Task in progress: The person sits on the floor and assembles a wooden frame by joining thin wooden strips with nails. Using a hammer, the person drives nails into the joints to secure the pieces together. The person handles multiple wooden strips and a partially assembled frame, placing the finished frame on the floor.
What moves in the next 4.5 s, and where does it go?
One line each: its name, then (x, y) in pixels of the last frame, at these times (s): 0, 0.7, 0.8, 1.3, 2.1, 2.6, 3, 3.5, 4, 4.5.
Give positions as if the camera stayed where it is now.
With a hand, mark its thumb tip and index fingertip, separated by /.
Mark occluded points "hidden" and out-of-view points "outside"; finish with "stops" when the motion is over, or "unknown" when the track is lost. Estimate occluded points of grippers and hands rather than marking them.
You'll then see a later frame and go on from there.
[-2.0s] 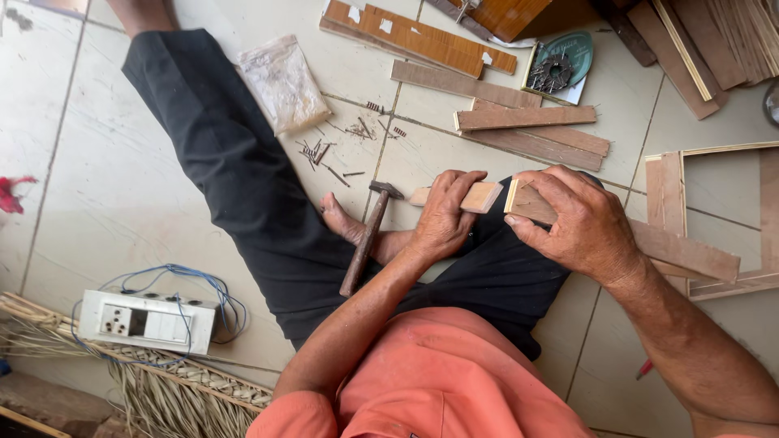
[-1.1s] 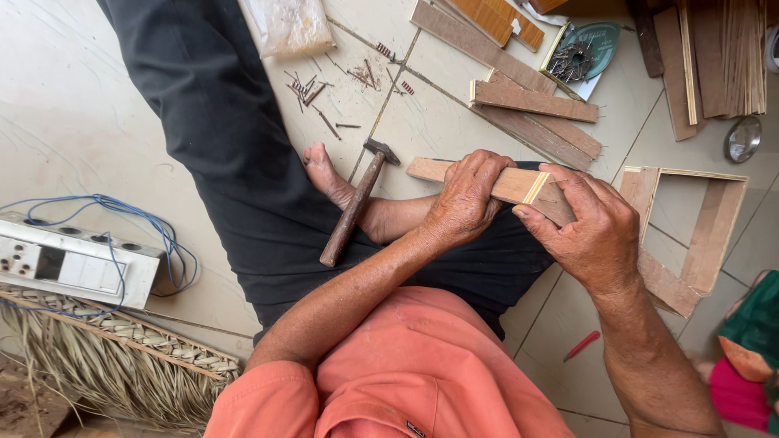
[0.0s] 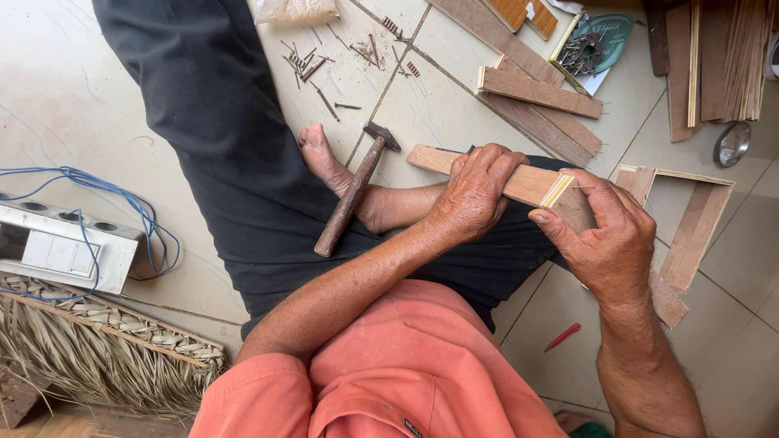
light plywood strip: (484, 173) (484, 174) (484, 174) (488, 174) (488, 173) (489, 173) (493, 174) (511, 193) stops
left hand: (509, 197)/(525, 159) (510, 197)/(528, 159) (510, 197)/(528, 159) (510, 199)/(530, 163) (510, 197)/(530, 159) (508, 194)/(529, 159) (509, 208)/(538, 156) (572, 190)/(559, 197) stops
right hand: (528, 215)/(566, 173) (529, 215)/(567, 174) (530, 215)/(567, 174) (532, 216)/(570, 175) (535, 216)/(571, 173) (533, 215)/(571, 173) (535, 214)/(572, 176) (540, 220)/(576, 184) (540, 225)/(572, 187) (539, 227)/(572, 189)

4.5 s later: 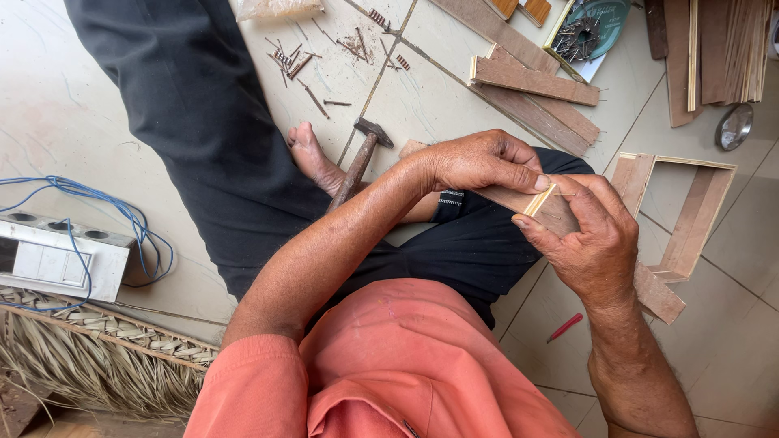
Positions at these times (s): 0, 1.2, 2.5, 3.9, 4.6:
hammer with wooden handle: (357, 168) (425, 171) outside (554, 419) outside
light plywood strip: (489, 190) (596, 233) hidden hidden hidden
long brown plywood strip: (615, 258) (723, 322) (713, 342) stops
left hand: (544, 185)/(534, 193) (404, 190)/(409, 171) outside outside/(617, 421) outside/(546, 393)
right hand: (515, 220)/(547, 180) (592, 262)/(636, 231) (611, 301)/(648, 272) (612, 299)/(647, 274) (614, 304)/(652, 279)

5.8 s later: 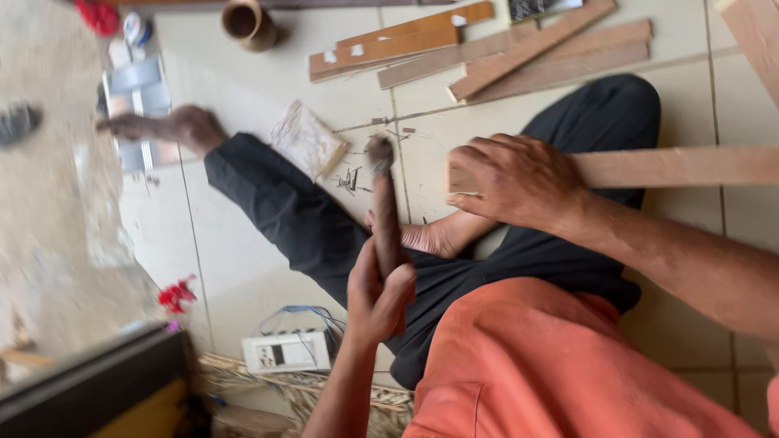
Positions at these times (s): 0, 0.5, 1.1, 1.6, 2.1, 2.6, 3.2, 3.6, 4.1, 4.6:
hammer with wooden handle: (385, 207) (386, 129) (384, 127) (379, 190) (392, 229) (402, 223) (396, 224) (366, 164) (404, 129) (384, 210)
light plywood strip: hidden (400, 173) (396, 173) (406, 181) hidden hidden hidden (428, 178) (403, 179) (418, 171)
long brown plywood strip: (621, 168) (499, 164) (477, 166) (551, 171) (608, 176) (604, 174) (600, 174) (593, 164) (553, 158) (548, 154)
left hand: (405, 272)/(401, 246) (410, 190)/(396, 148) (404, 189)/(395, 146) (391, 227)/(392, 204) (392, 296)/(401, 267) (399, 290)/(403, 254) (387, 306)/(398, 270) (395, 255)/(379, 206) (426, 213)/(399, 165) (380, 246)/(404, 226)
right hand: (455, 201)/(460, 163) (421, 182)/(412, 148) (423, 186)/(413, 148) (436, 198)/(426, 160) (458, 210)/(447, 165) (455, 207)/(448, 164) (457, 210)/(444, 165) (462, 197)/(450, 155) (465, 191)/(447, 144) (464, 188)/(448, 142)

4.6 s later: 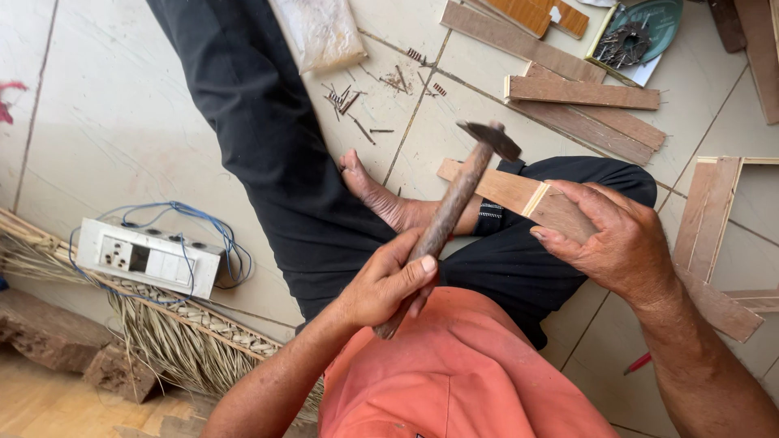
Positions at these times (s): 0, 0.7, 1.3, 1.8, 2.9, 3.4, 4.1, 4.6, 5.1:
hammer with wooden handle: (450, 213) (463, 234) (513, 148) (540, 159) (536, 172) (488, 228) (552, 308) (521, 262) (522, 285)
light plywood strip: (497, 186) (474, 178) (471, 176) (487, 177) (508, 205) (509, 207) hidden hidden hidden
long brown plywood strip: (669, 274) (650, 263) (646, 259) (664, 267) (664, 288) (667, 293) (653, 294) stops
left hand: (437, 258)/(454, 237) (438, 282)/(456, 255) (500, 250)/(496, 184) (511, 249)/(506, 188) (491, 271)/(505, 206) (456, 316)/(455, 263) outside/(540, 323) (493, 363)/(468, 299) (487, 401)/(486, 318)
right hand: (538, 235)/(557, 182) (537, 233)/(556, 182) (538, 234)/(557, 182) (537, 239)/(555, 184) (519, 239)/(540, 193) (523, 243)/(543, 196) (517, 248)/(531, 199) stops

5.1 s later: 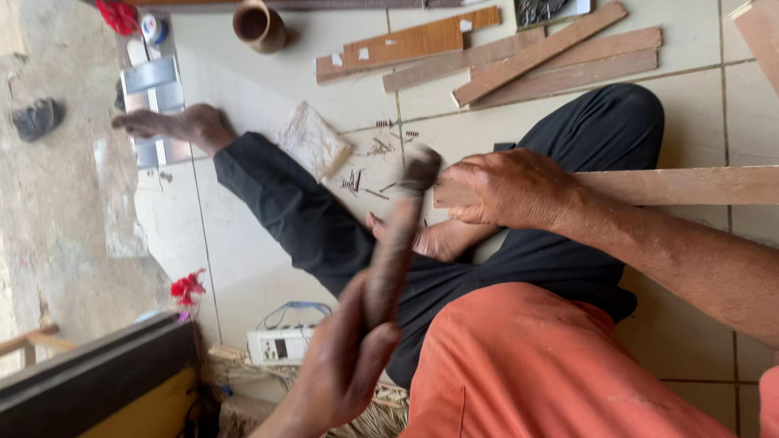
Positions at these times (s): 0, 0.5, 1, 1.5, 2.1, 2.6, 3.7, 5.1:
hammer with wooden handle: (396, 243) (308, 267) (408, 228) (379, 237) (409, 230) (389, 247) (387, 218) (422, 224)
light plywood strip: hidden hidden hidden hidden hidden hidden (430, 192) (424, 176)
long brown plywood strip: (615, 187) (615, 188) (618, 186) (620, 183) (615, 183) (609, 184) (606, 184) (522, 167)
left hand: (388, 333)/(391, 278) (369, 334)/(358, 269) (397, 307)/(390, 266) (386, 302)/(378, 257) (388, 306)/(380, 266) (392, 298)/(383, 258) (385, 279)/(377, 249) (410, 269)/(429, 246)
right hand: (457, 216)/(449, 176) (455, 219)/(450, 178) (455, 219)/(450, 175) (456, 216)/(447, 174) (451, 218)/(442, 175) (454, 222)/(445, 173) (458, 213)/(455, 171) (469, 183)/(459, 140)

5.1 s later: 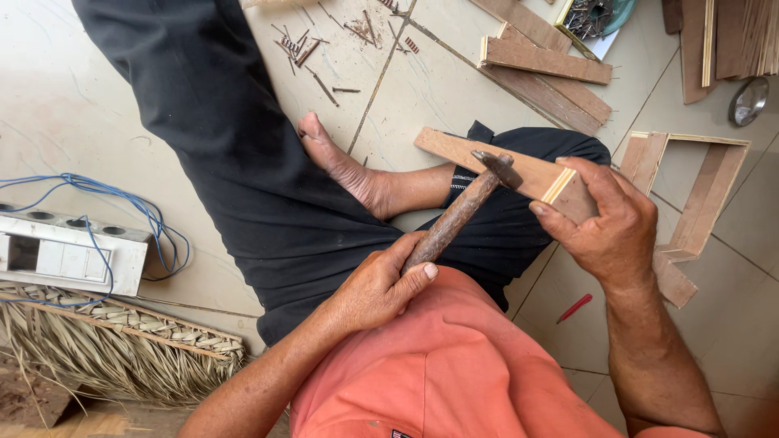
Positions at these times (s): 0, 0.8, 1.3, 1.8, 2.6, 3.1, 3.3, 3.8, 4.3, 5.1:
hammer with wooden handle: (456, 217) (454, 196) (494, 222) (595, 299) (566, 296) (545, 259) (506, 228) (503, 245) (369, 172) hidden
light plywood strip: (481, 161) (515, 161) (510, 166) hidden hidden hidden hidden hidden (638, 193) (637, 60)
long brown plywood strip: (627, 241) (642, 242) (660, 266) (648, 270) (643, 268) (641, 267) (638, 267) (633, 265) (752, 257) outside
left hand: (434, 267)/(434, 236) (432, 250)/(433, 223) (441, 298)/(438, 236) (549, 375)/(565, 291) (527, 354)/(539, 284) (501, 332)/(518, 268) (460, 306)/(467, 246) (456, 304)/(461, 247) (373, 215)/(356, 187) (498, 162)/(481, 99)
right hand: (533, 204)/(565, 162) (541, 192)/(570, 149) (537, 201)/(566, 153) (531, 215)/(556, 173) (542, 201)/(553, 175) (535, 203)/(555, 166) (532, 200)/(547, 178) (523, 201)/(539, 176) (697, 246)/(742, 209) outside

